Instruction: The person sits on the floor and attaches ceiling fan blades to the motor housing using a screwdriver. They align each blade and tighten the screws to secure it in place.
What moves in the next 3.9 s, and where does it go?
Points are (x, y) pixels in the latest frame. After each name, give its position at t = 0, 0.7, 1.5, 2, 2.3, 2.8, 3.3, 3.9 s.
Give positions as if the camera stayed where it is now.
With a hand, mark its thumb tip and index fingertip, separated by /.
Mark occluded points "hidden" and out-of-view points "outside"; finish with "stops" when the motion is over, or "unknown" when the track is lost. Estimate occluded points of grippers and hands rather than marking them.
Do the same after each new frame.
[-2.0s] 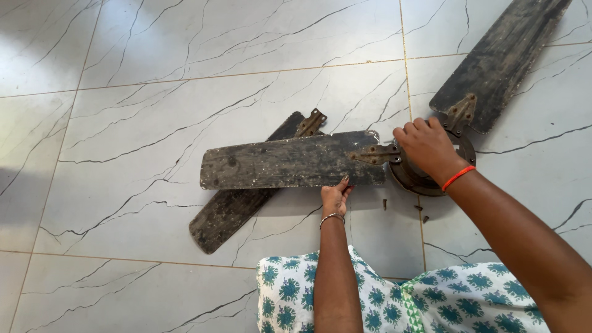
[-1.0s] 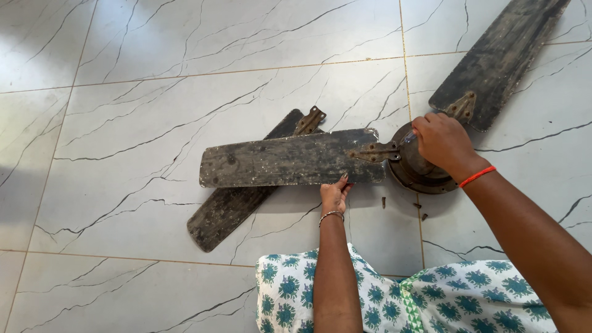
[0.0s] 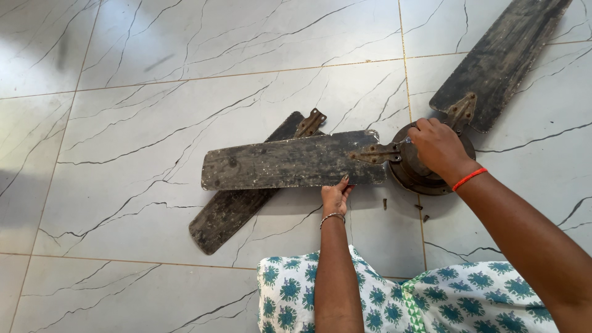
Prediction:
right hand: (417, 141)/(416, 139) (408, 136)/(406, 135) (411, 134)/(407, 130) (412, 137)/(407, 132) (401, 137)/(400, 136) (393, 143)/(389, 139) (412, 137)/(409, 139) (415, 139)/(405, 135)

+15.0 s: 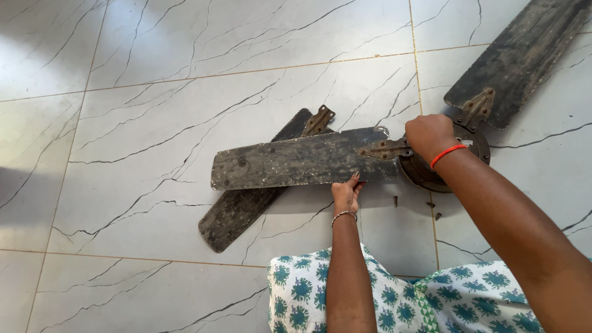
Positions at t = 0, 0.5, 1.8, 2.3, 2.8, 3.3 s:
right hand: (420, 135)/(420, 139) (430, 143)/(429, 145) (430, 139)/(419, 130) (415, 134)/(416, 136) (415, 133)/(415, 138) (420, 132)/(421, 135)

